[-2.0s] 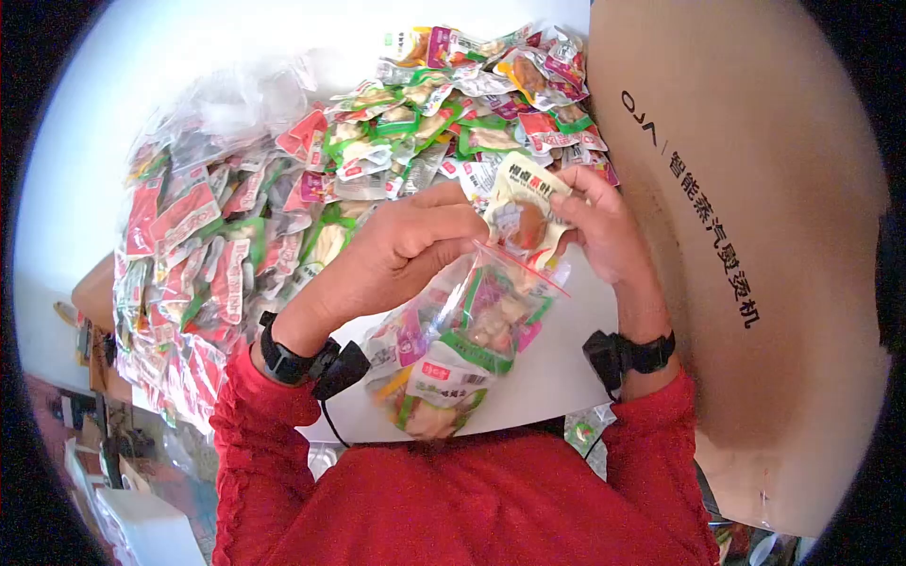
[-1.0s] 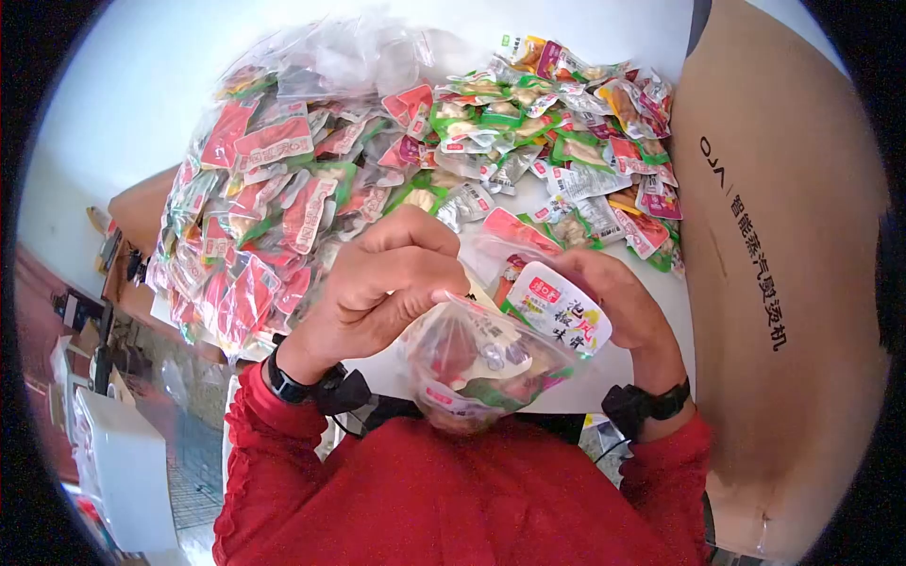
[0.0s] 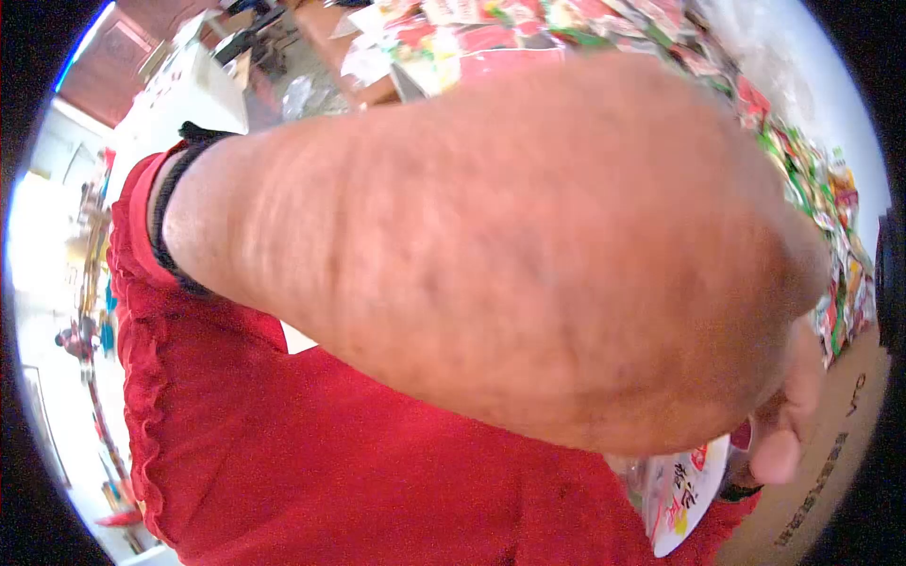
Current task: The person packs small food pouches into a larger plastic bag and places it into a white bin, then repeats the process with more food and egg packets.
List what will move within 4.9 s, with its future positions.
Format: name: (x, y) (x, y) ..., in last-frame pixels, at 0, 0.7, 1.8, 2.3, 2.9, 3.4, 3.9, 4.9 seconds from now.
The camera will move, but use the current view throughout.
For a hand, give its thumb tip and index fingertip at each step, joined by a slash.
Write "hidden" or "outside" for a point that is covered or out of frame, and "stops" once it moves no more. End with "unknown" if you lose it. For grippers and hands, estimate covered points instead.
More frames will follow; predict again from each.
clear zip bag full of assorted snacks: (677, 488) (322, 198) (412, 222) (396, 199) hidden hidden hidden hidden
clear zip bag with red seal: hidden hidden hidden hidden hidden hidden outside (792, 281)
left hand: (596, 273)/(614, 237) (299, 190)/(299, 188) (400, 203)/(405, 202) (348, 179)/(355, 177) (476, 177)/(488, 187) (705, 13)/(704, 2) unknown
right hand: (750, 505)/(714, 355) (574, 258)/(572, 250) (588, 275)/(586, 259) (581, 266)/(580, 253) (590, 286)/(588, 264) (605, 319)/(599, 310) (602, 305)/(595, 298) (822, 291)/(835, 255)

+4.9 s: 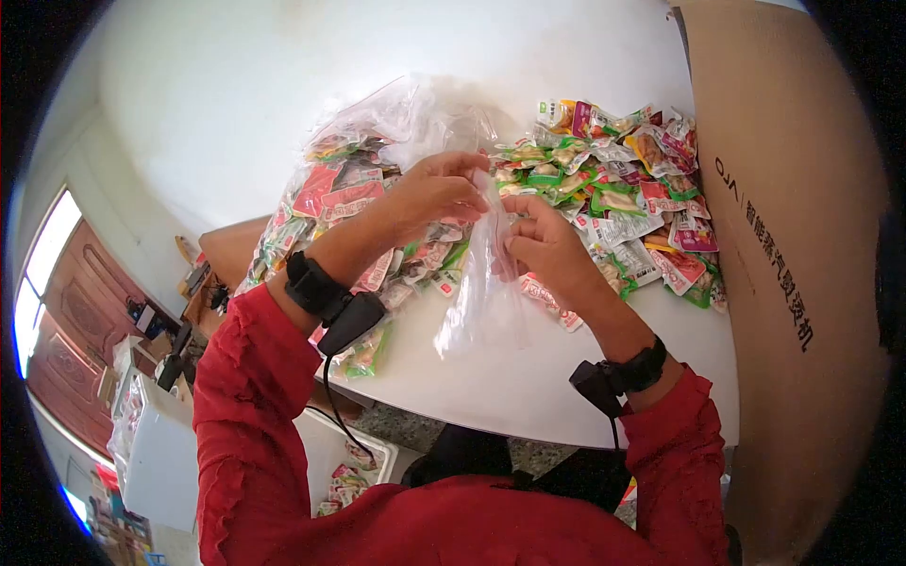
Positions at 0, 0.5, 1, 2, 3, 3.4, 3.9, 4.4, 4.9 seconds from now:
clear zip bag with red seal: (481, 276) (521, 262) (486, 322) (516, 359) (536, 351) (550, 354) (555, 369) stops
red snack pouch: (549, 299) (549, 299) (549, 299) (549, 299) (570, 255) (566, 264) (575, 264) (579, 257) (582, 259)
left hand: (479, 188)/(491, 167) (451, 279)/(470, 267) (452, 261)/(482, 222) (531, 279)/(529, 277) (535, 256)/(538, 257) (558, 258)/(566, 256) (580, 295)/(584, 272) (573, 293)/(580, 265) (572, 283)/(579, 265)
right hand: (508, 245)/(503, 210) (560, 178)/(539, 177) (487, 268)/(483, 270) (595, 234)/(599, 227) (573, 235)/(567, 228) (580, 255)/(576, 257) (587, 249)/(585, 253) (587, 252)/(587, 247) (593, 258)/(592, 248)

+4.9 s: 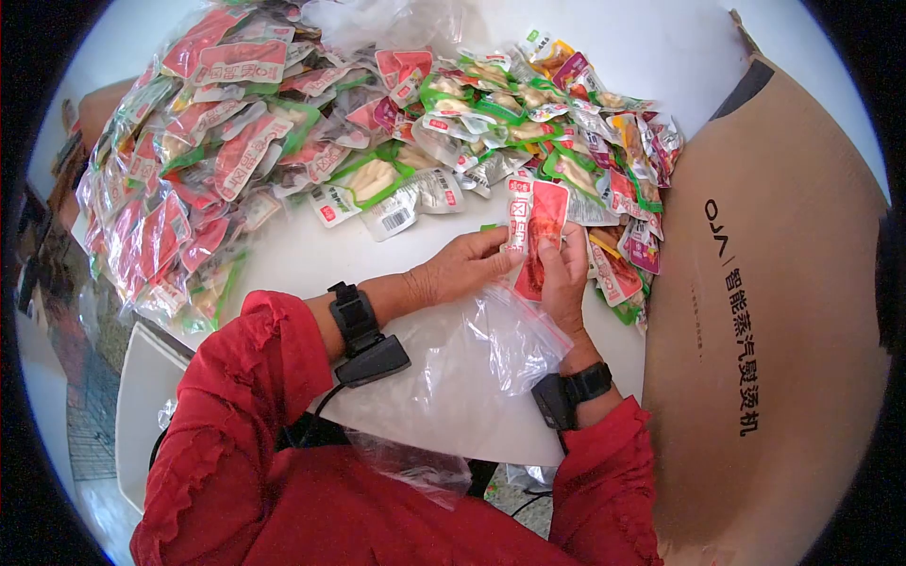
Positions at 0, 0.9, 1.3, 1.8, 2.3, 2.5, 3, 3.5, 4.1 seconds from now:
left hand: (515, 264)/(522, 239) (502, 244)/(516, 228) (505, 243)/(518, 225) (504, 248)/(518, 228) (505, 248)/(520, 231) (502, 247)/(516, 229) (503, 252)/(519, 231) (503, 250)/(517, 229) (509, 265)/(522, 245)

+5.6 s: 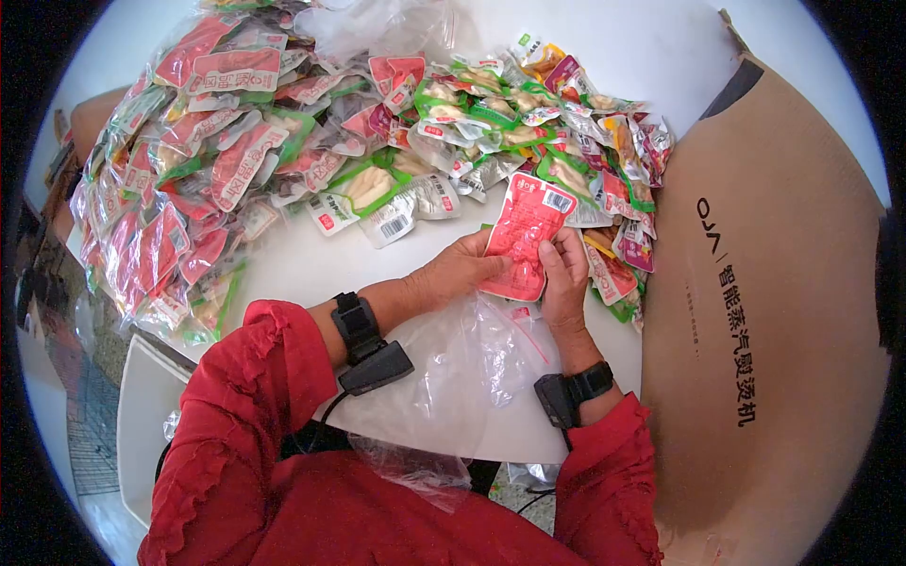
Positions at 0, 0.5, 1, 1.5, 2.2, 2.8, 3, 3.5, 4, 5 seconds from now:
clear zip bag with red seal: (460, 365) (459, 365) (459, 366) (462, 368) (488, 383) (462, 400) (447, 386) (475, 383) (458, 396) (466, 382)
red snack pouch: (525, 236) (529, 238) (528, 237) (527, 228) (573, 253) (497, 356) (451, 366) (491, 352) (448, 402) (455, 394)
green and white chicken feet pouch: hidden hidden hidden hidden (494, 300) (494, 300) (494, 300) (494, 300) (494, 300) (541, 266)
left hand: (512, 262)/(523, 245) (513, 263)/(527, 248) (513, 263)/(527, 251) (518, 258)/(527, 245) (503, 272)/(508, 270) (516, 300)/(530, 297) (501, 265)/(508, 267) (509, 263)/(515, 267) (500, 285)/(492, 290) (496, 281)/(501, 281)
right hand: (544, 244)/(543, 243) (548, 242)/(545, 245) (547, 243)/(539, 238) (538, 243)/(544, 220) (613, 243)/(618, 224) (538, 304)/(523, 278) (500, 323)/(487, 310) (536, 294)/(522, 279) (544, 271)/(543, 267) (526, 278)/(550, 229)

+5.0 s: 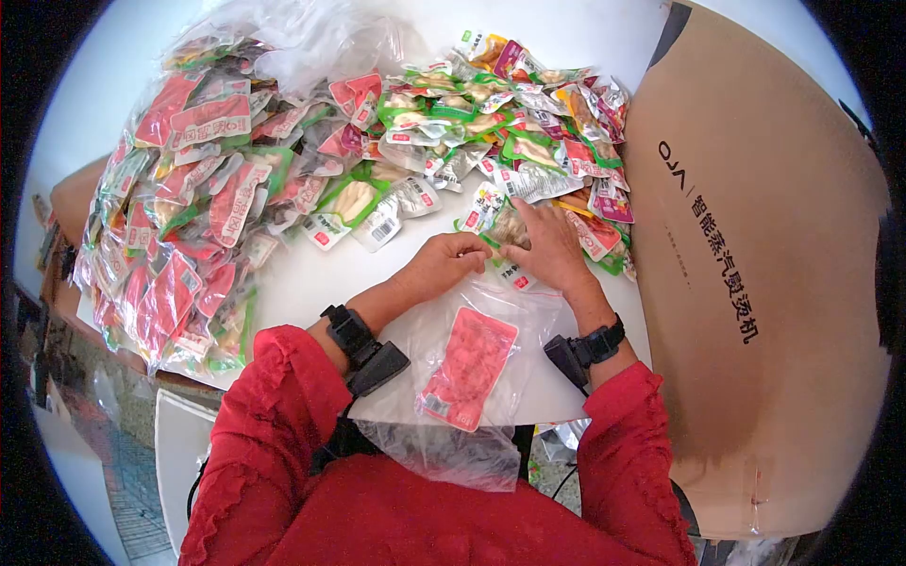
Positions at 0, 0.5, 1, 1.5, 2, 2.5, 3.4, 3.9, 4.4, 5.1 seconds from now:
green and white chicken feet pouch: (503, 224) (526, 208) (498, 236) (490, 240) (491, 243) (490, 244) (487, 245) (505, 228) (509, 229) (518, 243)
left hand: (483, 258)/(488, 257) (491, 247)/(493, 238) (485, 247)/(490, 235) (494, 257)/(498, 236) (494, 260)/(501, 237) (494, 260)/(501, 237) (478, 229)/(492, 243) (485, 242)/(497, 243) (483, 250)/(498, 239) (484, 270)/(513, 228)
right hand: (511, 250)/(523, 201) (512, 227)/(526, 205) (504, 235)/(495, 222) (511, 229)/(502, 223) (524, 223)/(506, 230) (524, 224)/(505, 229) (520, 226)/(502, 224) (538, 211)/(529, 201) (544, 210)/(534, 202) (545, 210)/(522, 203)

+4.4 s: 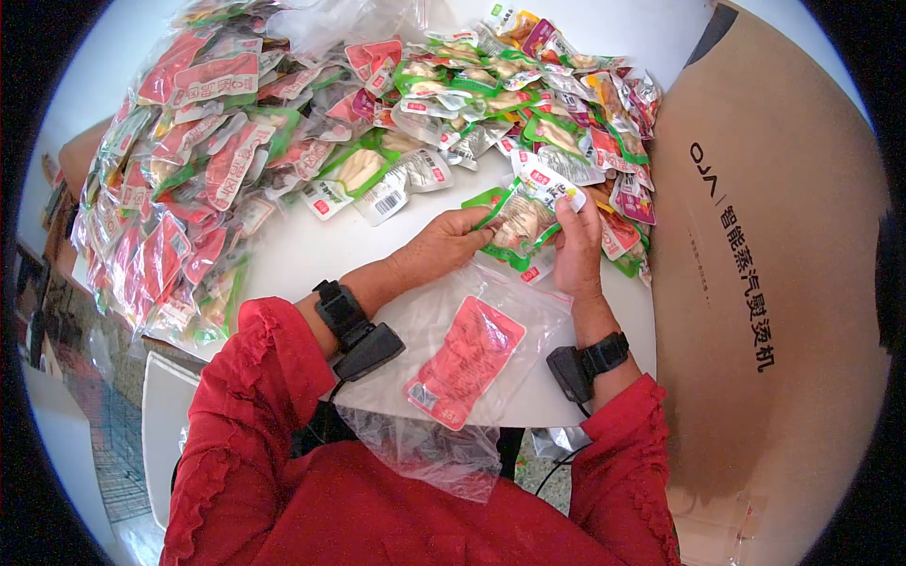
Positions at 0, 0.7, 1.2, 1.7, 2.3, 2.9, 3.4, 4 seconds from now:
clear zip bag with red seal: (470, 348) (470, 348) (470, 348) (470, 348) (449, 313) (446, 335) stops
red snack pouch: (464, 362) (464, 362) (464, 362) (464, 362) (445, 345) (422, 354) stops
green and white chicken feet pouch: (527, 215) (533, 233) (522, 212) (521, 213) (484, 278) (466, 344) stops
green pouch of pale bamboo shoots: (531, 266) (531, 266) (531, 266) (531, 266) (531, 266) (514, 237) (515, 222) (526, 204)
left hand: (495, 235)/(512, 224) (493, 256)/(531, 214) (468, 248)/(518, 201) (466, 214)/(486, 167) (477, 215)/(471, 208) (481, 238)/(483, 248) (482, 221)/(476, 219) (484, 204)/(490, 205)
right hand: (565, 198)/(555, 189) (566, 199)/(541, 188) (581, 192)/(546, 174) (554, 205)/(544, 193) (521, 233)/(502, 217) (523, 238)/(531, 209) (530, 224)/(543, 183) (597, 191)/(572, 174)

